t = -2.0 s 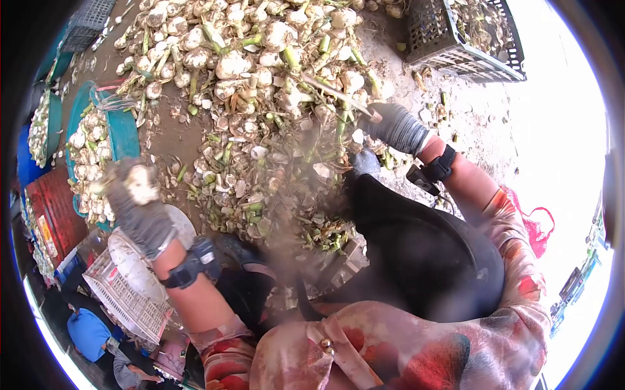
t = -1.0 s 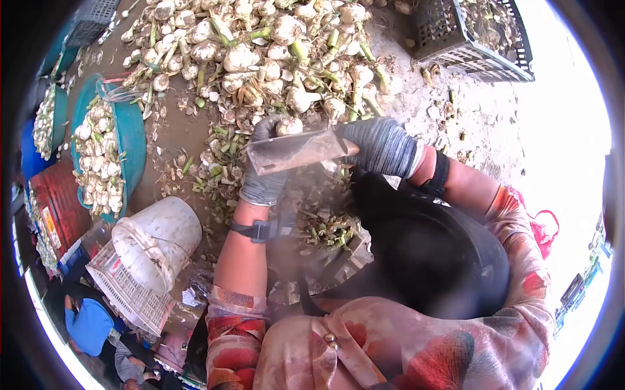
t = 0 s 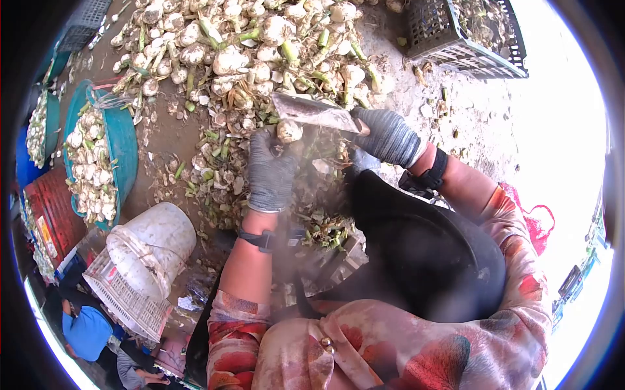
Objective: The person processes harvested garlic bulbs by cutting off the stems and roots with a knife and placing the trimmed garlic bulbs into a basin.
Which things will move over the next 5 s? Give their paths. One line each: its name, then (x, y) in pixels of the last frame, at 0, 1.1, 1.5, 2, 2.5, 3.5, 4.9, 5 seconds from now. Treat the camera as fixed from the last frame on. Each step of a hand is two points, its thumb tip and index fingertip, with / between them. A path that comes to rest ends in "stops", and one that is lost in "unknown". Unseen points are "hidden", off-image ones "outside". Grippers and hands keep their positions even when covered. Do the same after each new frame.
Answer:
cleaver knife with wooden handle: (315, 113) (327, 117) (296, 82) (332, 92) (349, 90) (316, 125) hidden hidden
white garlic bulb: (289, 131) (291, 154) (313, 133) (199, 190) hidden hidden hidden hidden
white garlic bulb: (325, 109) (325, 109) (325, 109) (325, 109) (328, 110) (297, 153) hidden hidden
left hand: (298, 144)/(281, 128) (313, 165)/(296, 140) (322, 149)/(299, 112) (183, 187)/(189, 178) (324, 128)/(307, 107) (320, 168)/(308, 147) (123, 267)/(124, 266) (143, 261)/(142, 259)
right hand: (349, 135)/(352, 126) (359, 133)/(357, 125) (311, 146)/(306, 132) (357, 127)/(362, 120) (365, 120)/(372, 116) (351, 143)/(351, 135) (395, 118)/(404, 121) (407, 109)/(416, 112)

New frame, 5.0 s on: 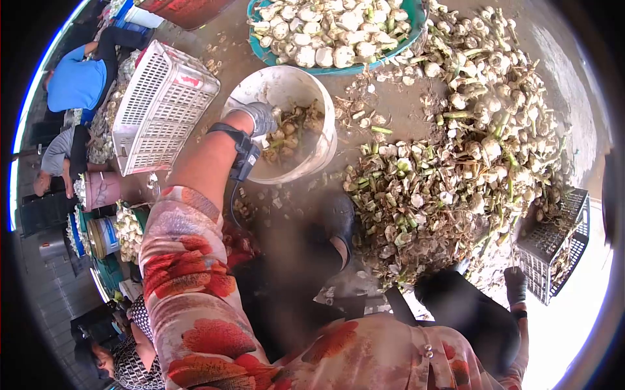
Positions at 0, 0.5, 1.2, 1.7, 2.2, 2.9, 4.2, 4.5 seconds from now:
cleaver knife with wooden handle: hidden hidden (502, 252) hidden hidden hidden (517, 196) (467, 211)
left hand: (272, 125)/(265, 120) (296, 121)/(289, 117) (275, 125)/(276, 123) (287, 130)/(293, 127) (280, 117)/(279, 112) (311, 123)/(312, 114) (441, 304)/(438, 278) (341, 244)/(362, 217)
right hand: (509, 268)/(507, 273) (501, 271)/(501, 277) (506, 277)/(505, 282) (512, 273)/(512, 280) (509, 276)/(512, 281) (505, 283)/(505, 280) (531, 231)/(537, 219) (500, 243)/(507, 235)

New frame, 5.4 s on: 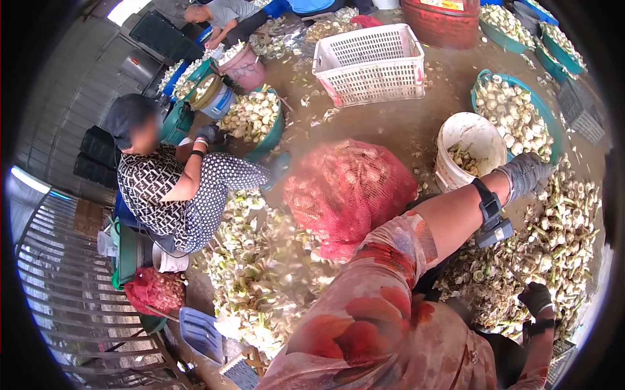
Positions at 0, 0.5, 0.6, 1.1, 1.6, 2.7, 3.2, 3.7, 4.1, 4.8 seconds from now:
cleaver knife with wooden handle: (518, 280) (510, 276) (509, 275) (515, 318) (515, 351) (530, 301) (553, 306) (538, 298) (549, 287) (535, 292)
white garlic bulb: hidden hidden hidden hidden (534, 314) hidden (539, 304) (523, 301) (532, 299) (540, 288)
left hand: (549, 170)/(547, 171) (551, 164)/(550, 175) (551, 166)/(549, 176) (551, 176)/(549, 182) (528, 289)/(526, 281) (524, 307)/(526, 302) (540, 299)/(542, 284) (526, 301)/(525, 299) (527, 302)/(536, 292) (529, 294)/(533, 291)
right hand: (524, 297)/(527, 295) (520, 301)/(527, 298) (520, 300)/(527, 298) (531, 309)/(533, 308) (503, 360)/(501, 364) (521, 326)/(522, 326) (542, 305)/(535, 311) (530, 315)/(527, 317) (536, 308)/(535, 309) (529, 318)/(533, 313)

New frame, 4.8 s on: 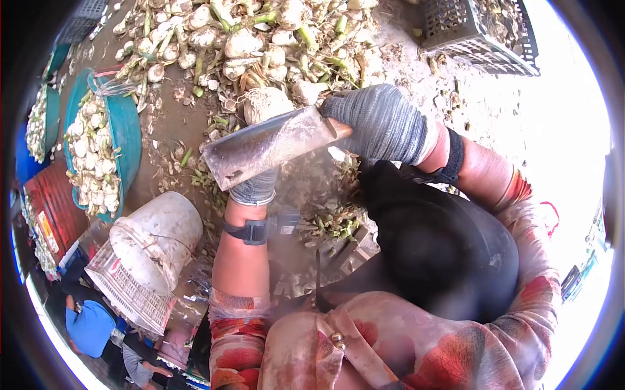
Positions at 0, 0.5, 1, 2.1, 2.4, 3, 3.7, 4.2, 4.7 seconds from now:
cleaver knife with wooden handle: (270, 145) (289, 143) (298, 149) (231, 113) (225, 217) (248, 209) (236, 85) (271, 137) (385, 73)
white garlic bulb: (267, 105) (277, 117) (257, 175) hidden hidden hidden hidden hidden hidden
white garlic bulb: (307, 93) (307, 93) (307, 93) (228, 127) (232, 156) (251, 157) (274, 148) (263, 153) hidden
left hand: (286, 129)/(280, 107) (293, 148)/(287, 128) (292, 190)/(261, 159) (228, 158)/(203, 140) (251, 184)/(245, 162) (270, 172)/(255, 152) (285, 162)/(241, 132) (264, 156)/(258, 144) (201, 123)/(205, 106)
right hand: (340, 133)/(330, 115) (346, 133)/(336, 119) (335, 128)/(333, 119) (259, 150)/(250, 139) (273, 183)/(250, 175) (301, 171)/(279, 162) (271, 154)/(268, 135) (326, 130)/(330, 119) (381, 89)/(384, 85)

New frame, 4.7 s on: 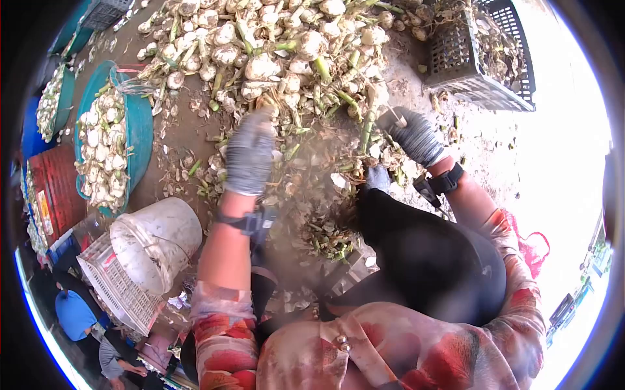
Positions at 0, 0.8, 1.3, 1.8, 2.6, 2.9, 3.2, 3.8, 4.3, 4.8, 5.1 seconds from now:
cleaver knife with wooden handle: (389, 109) (369, 109) (287, 146) (309, 140) (301, 138) (360, 108) (353, 107) (328, 118) (355, 109) (287, 137) (302, 93)
white garlic bulb: hidden (250, 89) (284, 117) (296, 133) (142, 158) (107, 169) hidden hidden hidden hidden hidden
white garlic bulb: hidden hidden hidden hidden hidden hidden hidden hidden (279, 73) (272, 114) (309, 144)
left hand: (221, 138)/(224, 122) (254, 100)/(240, 92) (292, 142)/(277, 115) (311, 159)/(300, 139) (304, 144)/(301, 135) (100, 175)/(113, 155) (218, 94)/(217, 82) (96, 227)/(85, 219) (288, 81)/(275, 81) (297, 139)/(292, 130) (324, 149)/(310, 124)
right hand: (384, 124)/(387, 120) (386, 138)/(390, 135) (343, 146)/(337, 134) (358, 141)/(356, 129) (348, 155)/(347, 133) (380, 137)/(386, 136) (373, 136)/(381, 135) (352, 144)/(359, 136) (373, 137)/(381, 132) (353, 139)/(352, 131) (327, 140)/(328, 132)

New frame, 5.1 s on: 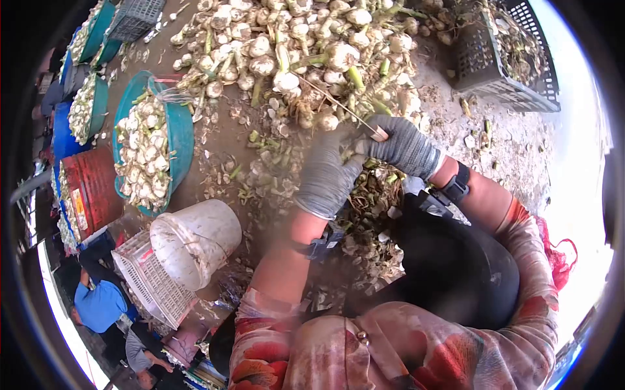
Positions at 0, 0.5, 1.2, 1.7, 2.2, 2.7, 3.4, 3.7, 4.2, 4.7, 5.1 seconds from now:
cleaver knife with wooden handle: (337, 103) (357, 106) (379, 123) (384, 120) (353, 129) (385, 70) (346, 167) (406, 103) (374, 136) (344, 164) (380, 127)
white garlic bulb: (346, 151) (342, 133) (342, 171) hidden hidden hidden hidden hidden hidden hidden hidden
white garlic bulb: hidden hidden hidden (302, 109) (323, 137) (343, 127) (341, 140) (216, 141) hidden hidden hidden
white garlic bulb: (328, 122) (328, 122) (328, 122) (328, 122) (328, 122) (328, 122) (328, 122) (328, 122) (329, 124) (340, 142) (345, 148)
left hand: (360, 156)/(346, 133) (353, 137)/(348, 115) (350, 174)/(334, 149) (305, 125)/(301, 109) (330, 140)/(323, 131) (359, 136)/(342, 112) (355, 167)/(350, 144) (246, 143)/(230, 126) (335, 131)/(326, 125) (352, 162)/(348, 149) (367, 165)/(353, 140)
right hand: (362, 148)/(363, 140) (382, 145)/(384, 140) (405, 138)/(406, 132) (408, 143)/(411, 132) (387, 143)/(393, 138) (375, 125)/(377, 136) (397, 163)/(391, 150) (424, 129)/(432, 124) (404, 152)/(409, 144) (392, 172)/(386, 160) (410, 148)/(413, 140)

